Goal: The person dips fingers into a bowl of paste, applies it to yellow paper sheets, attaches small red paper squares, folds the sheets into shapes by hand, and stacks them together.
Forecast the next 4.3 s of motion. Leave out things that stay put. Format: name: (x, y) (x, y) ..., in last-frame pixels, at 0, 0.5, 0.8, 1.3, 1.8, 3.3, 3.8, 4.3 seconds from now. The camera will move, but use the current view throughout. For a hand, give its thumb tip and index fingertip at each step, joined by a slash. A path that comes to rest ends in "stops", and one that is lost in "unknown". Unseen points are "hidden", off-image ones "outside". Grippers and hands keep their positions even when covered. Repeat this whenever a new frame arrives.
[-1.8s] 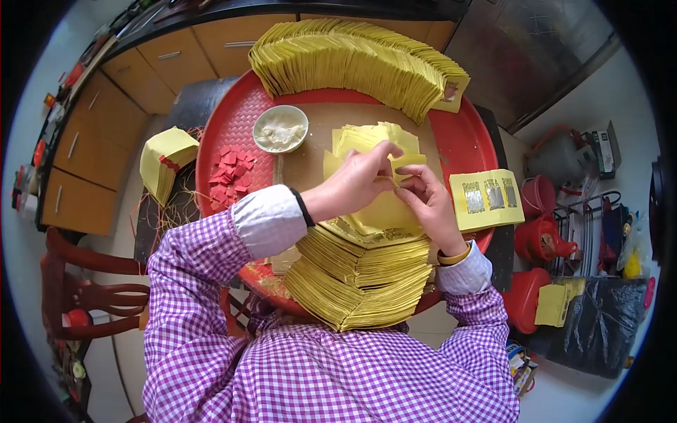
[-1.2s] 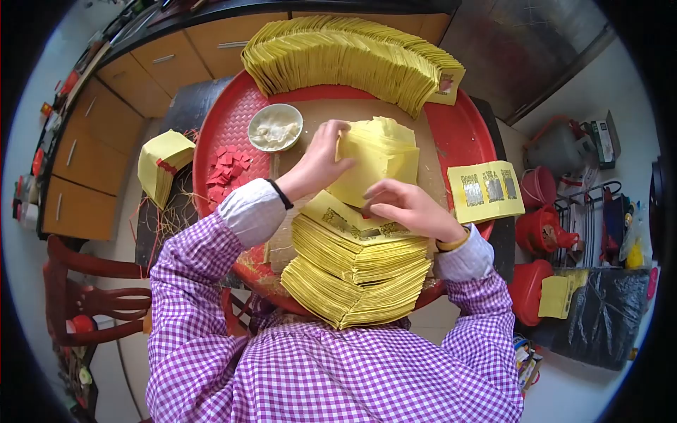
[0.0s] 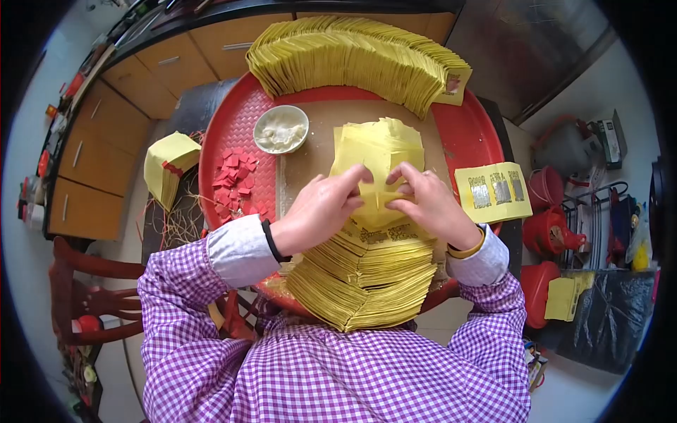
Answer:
yellow paper sheet: (379, 195) (376, 174) hidden hidden hidden hidden hidden hidden
yellow paper sheet: hidden (378, 234) (381, 192) (375, 195) (376, 175) hidden hidden hidden
yellow paper sheet: hidden hidden hidden hidden hidden (376, 233) (377, 191) (376, 190)
left hand: (351, 207)/(361, 190) (362, 254)/(374, 248) (368, 213)/(373, 203) (359, 198)/(364, 177) (363, 246)/(365, 241) (361, 268)/(366, 266) (362, 194)/(363, 177) (358, 195)/(373, 176)
right hand: (392, 203)/(392, 178) (393, 174)/(398, 174) (382, 219)/(385, 196) (389, 211)/(390, 196) (404, 162)/(410, 148) (400, 162)/(405, 151) (391, 199)/(393, 179) (387, 202)/(388, 188)

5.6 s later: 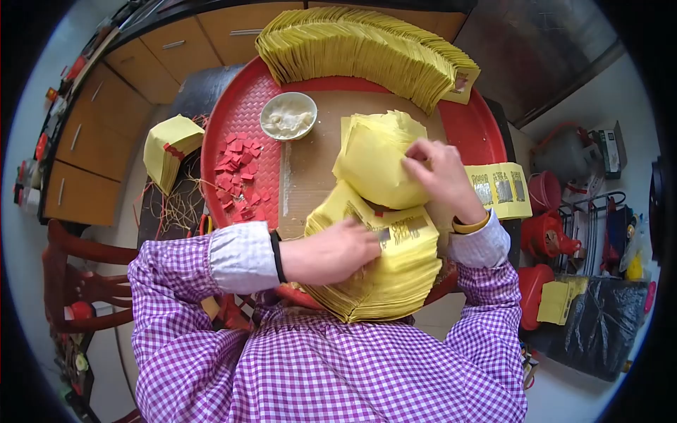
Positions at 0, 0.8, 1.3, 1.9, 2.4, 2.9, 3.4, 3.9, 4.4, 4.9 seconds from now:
yellow paper sheet: (381, 226) (382, 187) (383, 168) hidden hidden hidden hidden hidden hidden hidden
yellow paper sheet: hidden hidden (390, 226) (382, 187) (383, 170) hidden hidden hidden hidden hidden
yellow paper sheet: hidden hidden hidden hidden (382, 227) (385, 182) (385, 184) hidden hidden hidden
left hand: (361, 242)/(375, 240) (371, 196)/(377, 180) (364, 250)/(375, 248) (364, 198)/(368, 180) (360, 261)/(373, 257) (370, 187)/(375, 171) (369, 187)/(380, 174) (374, 200)/(375, 196) (370, 196)/(382, 174) (361, 231)/(372, 226)
right hand: (406, 170)/(409, 160) (397, 207)/(397, 192) (405, 166)/(410, 156) (400, 204)/(403, 187) (407, 163)/(411, 156) (400, 198)/(402, 180) (399, 195)/(401, 191) (388, 212)/(393, 191) (396, 210)/(395, 195) (405, 174)/(414, 154)

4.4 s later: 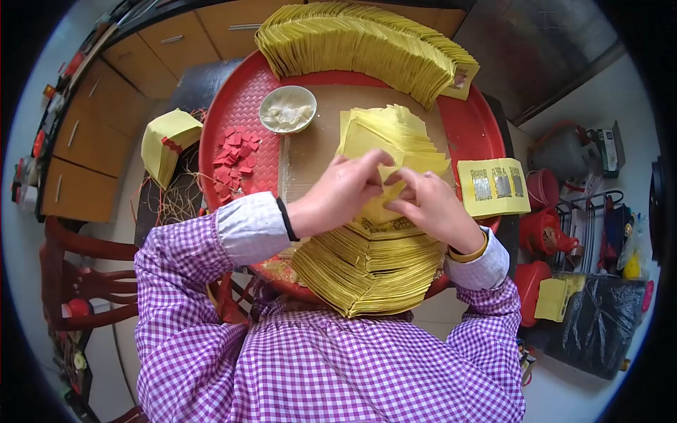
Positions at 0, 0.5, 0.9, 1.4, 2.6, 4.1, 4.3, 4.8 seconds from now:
yellow paper sheet: (385, 187) (386, 167) hidden hidden hidden hidden hidden hidden
yellow paper sheet: hidden (381, 213) (385, 177) (385, 175) hidden hidden hidden hidden
left hand: (369, 189)/(382, 167) (360, 223)/(372, 219) (365, 190)/(372, 177) (371, 202)/(383, 191) (360, 193)/(370, 162) (363, 191)/(368, 166) (379, 193)/(389, 174) (368, 200)/(369, 198)
right hand: (396, 203)/(395, 187) (406, 166)/(415, 147) (397, 191)/(401, 172) (396, 182)/(401, 188) (400, 200)/(398, 178) (396, 202)/(398, 184) (392, 207)/(394, 192) (391, 203)/(397, 184)

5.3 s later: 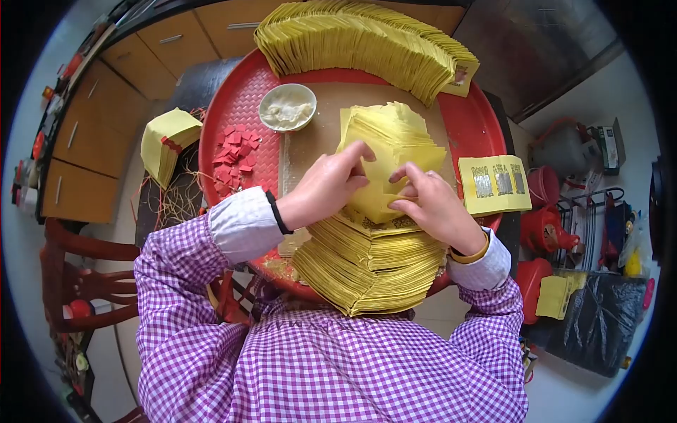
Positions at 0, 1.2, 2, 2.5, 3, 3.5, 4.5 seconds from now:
stack of folded yellow paper: (386, 127) (386, 127) (386, 127) (386, 127) (386, 127) (386, 127) (390, 157)
left hand: (362, 184)/(369, 162) (400, 173)/(413, 134) (342, 171)/(321, 125) (334, 173)/(309, 137) (330, 171)/(306, 140) (360, 133)/(347, 78) (341, 123)/(326, 113)
right hand: (397, 204)/(397, 186) (418, 184)/(417, 167) (590, 207)/(615, 95) unknown

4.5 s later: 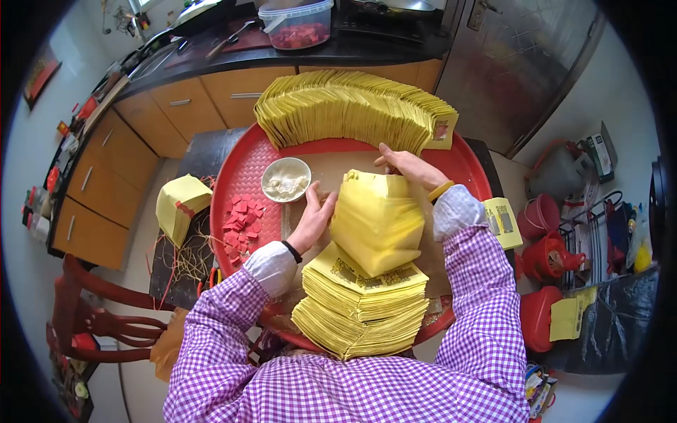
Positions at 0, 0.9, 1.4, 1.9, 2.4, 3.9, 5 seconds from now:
stack of folded yellow paper: (378, 220) (378, 226) (374, 228) (372, 227) (374, 227) (377, 239) (376, 222)
left hand: (332, 193)/(320, 183) (333, 171)/(347, 182) (330, 172)/(327, 169) (326, 189)/(314, 172) (341, 245)/(333, 192) (324, 193)/(339, 196) (345, 236)/(345, 221)
right hand: (389, 134)/(381, 157) (400, 190)/(404, 177) (419, 178)/(428, 159) (378, 234)/(382, 197) (402, 243)/(411, 200) (422, 203)/(402, 204) (397, 233)/(402, 203)

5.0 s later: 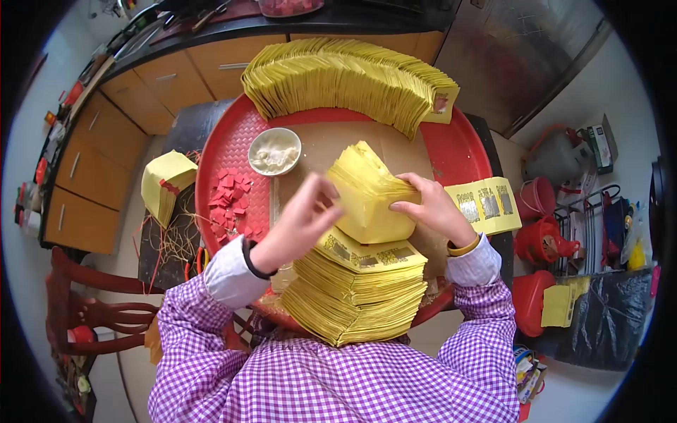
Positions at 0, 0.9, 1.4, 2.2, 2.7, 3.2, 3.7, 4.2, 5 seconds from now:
stack of folded yellow paper: (371, 197) (372, 198) (372, 201) (370, 215) (368, 207) (372, 204) (377, 204) (377, 201) (372, 224)
left hand: (338, 213)/(337, 196) (364, 224)/(360, 212) (355, 216)/(345, 202) (345, 212)/(348, 163) (335, 214)/(350, 172) (350, 213)/(355, 168) (363, 236)/(376, 179) (344, 248)/(379, 211) (345, 223)/(383, 184)
right hand: (394, 210)/(399, 177) (391, 213)/(401, 179) (388, 218)/(391, 181) (388, 200)/(384, 194) (388, 187)/(391, 190) (385, 174)/(392, 180) (384, 178)/(391, 185) (389, 180)/(388, 180) (407, 262)/(400, 229)

